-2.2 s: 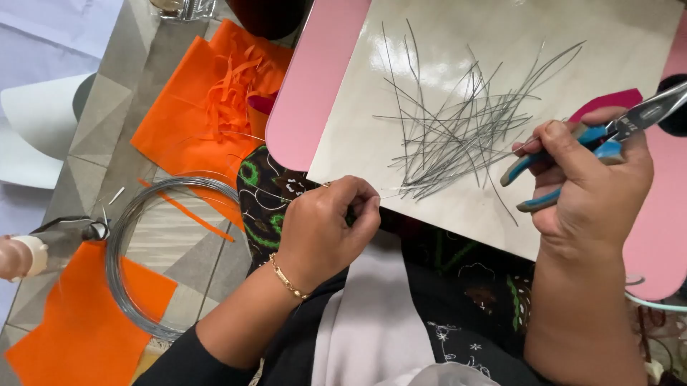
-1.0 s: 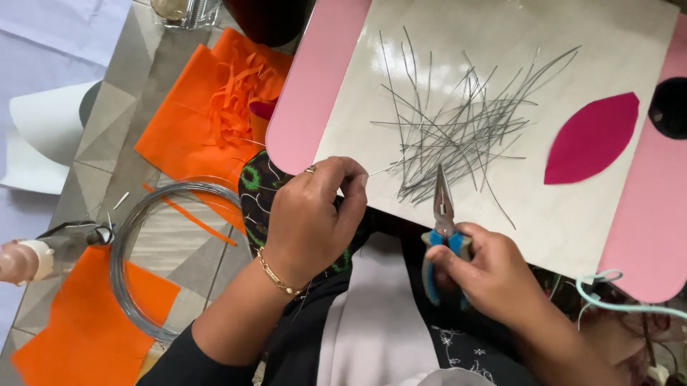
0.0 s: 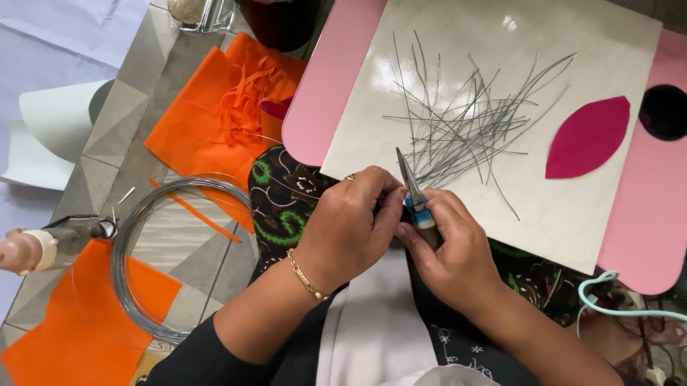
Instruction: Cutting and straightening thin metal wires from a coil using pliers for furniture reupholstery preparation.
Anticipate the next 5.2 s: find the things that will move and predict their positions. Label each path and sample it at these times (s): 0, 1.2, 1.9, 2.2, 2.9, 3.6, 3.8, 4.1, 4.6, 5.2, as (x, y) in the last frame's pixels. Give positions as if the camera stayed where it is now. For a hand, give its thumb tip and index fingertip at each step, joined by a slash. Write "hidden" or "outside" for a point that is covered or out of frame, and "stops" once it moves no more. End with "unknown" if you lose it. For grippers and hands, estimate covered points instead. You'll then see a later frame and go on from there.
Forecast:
blue-handled needle-nose pliers: (416, 199) (429, 206) (498, 176) (525, 151) (562, 172) (412, 254) (403, 265) (395, 268) (411, 302) (553, 156)
coil of thin metal wire: (185, 261) (188, 259) (189, 257) (197, 259) (197, 259) (223, 256) (224, 255) (223, 254) (213, 259) (220, 254)
cut piece of thin wire: hidden (575, 161) (566, 141) (595, 112) (617, 122) (440, 196) (429, 196) (433, 201) (442, 199) (454, 195)
left hand: (397, 197)/(392, 194) (406, 209)/(408, 201) (356, 184)/(357, 174) (301, 202)/(315, 189) (335, 205)/(349, 189) (367, 244)/(407, 234) (371, 215)/(410, 236) (390, 241)/(394, 250) (363, 201)/(371, 212) (379, 250)/(396, 250)
right hand: (400, 229)/(406, 200) (419, 220)/(431, 189) (445, 203)/(462, 194) (479, 169)/(497, 169) (533, 181)/(542, 167) (416, 272)/(426, 261) (418, 285)/(408, 266) (395, 291)/(382, 252) (409, 292)/(398, 256) (489, 174)/(503, 153)

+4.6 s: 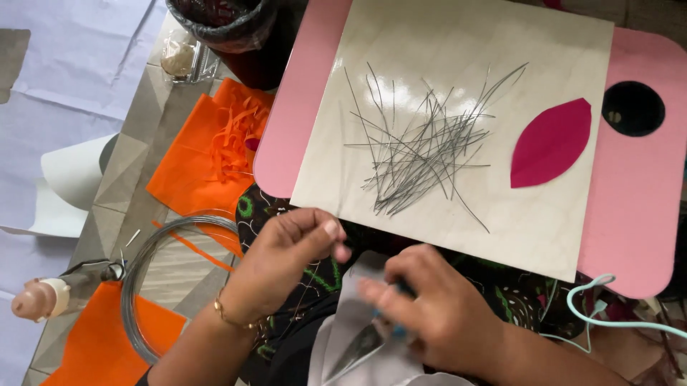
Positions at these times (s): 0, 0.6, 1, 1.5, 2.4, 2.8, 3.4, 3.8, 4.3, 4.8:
blue-handled needle-nose pliers: (381, 327) (505, 175) (523, 172) (510, 173) (521, 187) (521, 187) (525, 165) (530, 159) (540, 143) (528, 137)
coil of thin metal wire: (193, 296) (200, 291) (199, 289) (198, 290) (195, 292) (194, 291) (188, 288) (184, 284) (188, 270) (192, 264)
cut piece of thin wire: (410, 222) (418, 219) (424, 224) (427, 225) (429, 231) (428, 232) (422, 219) (424, 206) (447, 180) hidden
left hand: (333, 231)/(343, 240) (352, 276)/(370, 275) (353, 287)/(371, 287) (355, 290)/(365, 296) (353, 289)/(369, 296) (353, 288)/(370, 294) (340, 264)/(343, 257) (343, 245)/(343, 228) (353, 204)/(355, 197) (352, 187)/(352, 182)
right hand: (382, 316)/(364, 283) (447, 196)/(460, 175) (455, 195)/(474, 169) (440, 205)/(461, 172) (445, 210)/(464, 160) (444, 209)/(465, 164) (464, 182)/(482, 151) (472, 171)/(492, 145) (485, 152)/(505, 133) (494, 147)/(496, 133)

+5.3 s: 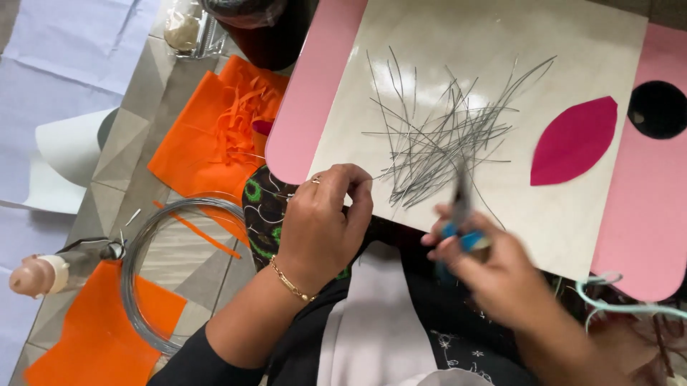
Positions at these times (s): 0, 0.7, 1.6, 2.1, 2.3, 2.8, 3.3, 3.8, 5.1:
blue-handled needle-nose pliers: (459, 223) (404, 227) (411, 216) (507, 175) (514, 158) (581, 131) (429, 269) (403, 300) (483, 205)
coil of thin metal wire: (191, 277) (176, 298) (171, 299) (188, 294) (194, 292) (191, 308) (211, 295) (215, 285) (211, 292)
cut piece of thin wire: hidden hidden hidden (616, 119) (651, 112) outside (454, 213) (429, 218) (422, 228)
left hand: (362, 191)/(364, 183) (378, 211)/(379, 208) (388, 220)/(385, 212) (275, 228)/(286, 217) (295, 266)/(307, 251) (333, 277)/(342, 269) (385, 244)/(396, 236) (391, 283)/(401, 272) (382, 264)/(400, 264)
right hand: (445, 244)/(437, 217) (381, 250)/(393, 247) (385, 238)/(403, 229) (455, 186)/(467, 187) (493, 167)/(504, 164) (559, 141)/(586, 156) (428, 305)/(434, 289) (400, 335)/(408, 314) (427, 224)/(447, 194)

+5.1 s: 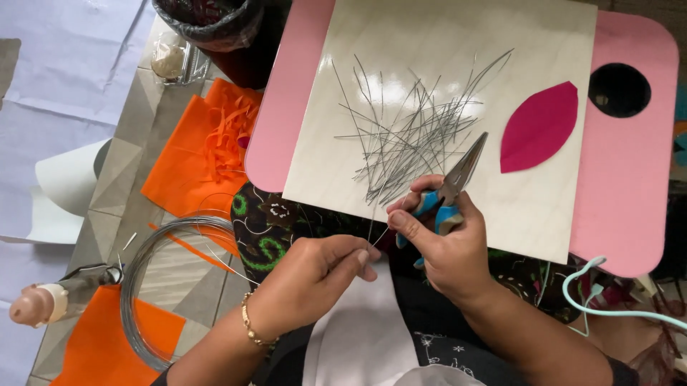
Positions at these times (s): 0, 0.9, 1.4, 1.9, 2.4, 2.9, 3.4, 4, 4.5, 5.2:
blue-handled needle-nose pliers: (448, 195) (464, 182) (484, 172) (482, 170) (479, 167) (480, 162) (501, 146) (502, 128) (501, 135) (381, 239)
coil of thin metal wire: (191, 297) (191, 297) (195, 296) (192, 298) (190, 297) (191, 297) (176, 284) (173, 283) (171, 283) (155, 314)
cut piece of thin wire: (393, 223) (405, 218) (413, 215) (413, 216) (410, 217) (407, 219) (413, 197) (424, 172) hidden hidden
left hand: (357, 261)/(375, 259) (361, 266)/(384, 245) (356, 272)/(382, 255) (353, 275)/(379, 260) (352, 273)/(372, 261) (343, 270)/(351, 260) (330, 240)/(334, 236) (336, 202)/(335, 198) (329, 194)/(330, 189) (322, 220)/(322, 213)
right hand: (397, 219)/(413, 189) (421, 197)/(427, 172) (429, 188)/(447, 162) (429, 187)/(450, 146) (430, 185)/(444, 152) (436, 181)/(445, 155) (456, 157)/(472, 135) (462, 140)/(477, 121) (471, 141)/(483, 116) (372, 274)/(364, 245)

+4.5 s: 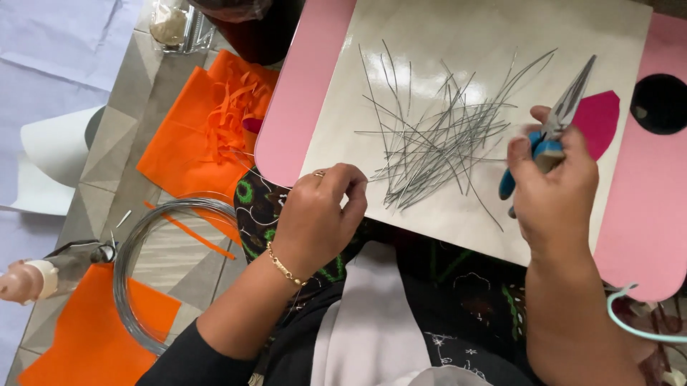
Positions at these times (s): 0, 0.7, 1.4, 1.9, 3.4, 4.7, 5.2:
blue-handled needle-nose pliers: (551, 137) (406, 238) (401, 228) (403, 224) (508, 97) (382, 300) (470, 210)
coil of thin metal wire: (185, 277) (170, 313) (162, 310) (158, 312) (181, 315) (192, 308) (184, 316)
cut piece of thin wire: hidden hidden hidden hidden (616, 33) (435, 240) (433, 220)
left hand: (356, 188)/(359, 183) (354, 220)/(356, 213) (377, 235)/(372, 227) (381, 223)/(376, 223) (366, 258)/(378, 244) (372, 288)/(379, 281) (334, 233)/(349, 218)
right hand: (515, 141)/(532, 114) (394, 274)/(385, 242) (389, 260)/(389, 213) (381, 251)/(397, 225) (491, 113)/(499, 107) (385, 337)/(378, 312) (428, 235)/(428, 201)

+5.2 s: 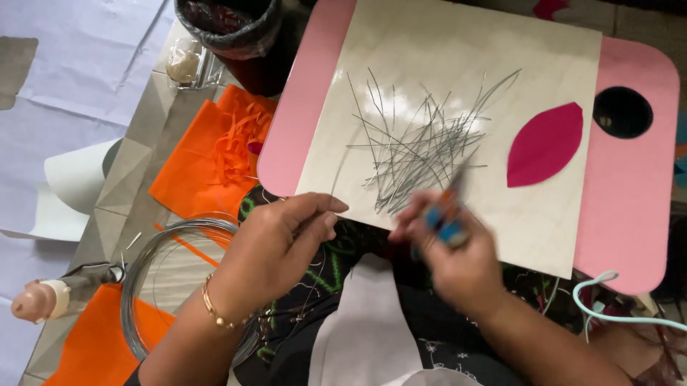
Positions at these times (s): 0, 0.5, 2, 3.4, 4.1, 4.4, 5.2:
blue-handled needle-nose pliers: (448, 204) (491, 165) (505, 169) (525, 148) (545, 126) (544, 124) (496, 160)
coil of thin metal wire: (191, 297) (204, 296) (211, 292) (196, 292) (185, 290) (187, 290) (195, 291)
cut piece of thin wire: (415, 214) (412, 191) (430, 206) (425, 192) (432, 175) (434, 172) hidden
left hand: (326, 225)/(339, 213) (352, 246)/(365, 226) (356, 249)/(371, 226) (352, 248)/(359, 237) (352, 214)/(350, 211) (346, 213)/(348, 210) (349, 188)/(351, 184)
right hand: (411, 228)/(410, 198) (438, 184)/(457, 153) (446, 196)/(474, 157) (467, 160)/(496, 138) (493, 132)/(526, 115) (492, 130)/(523, 114) (474, 175)/(485, 140)

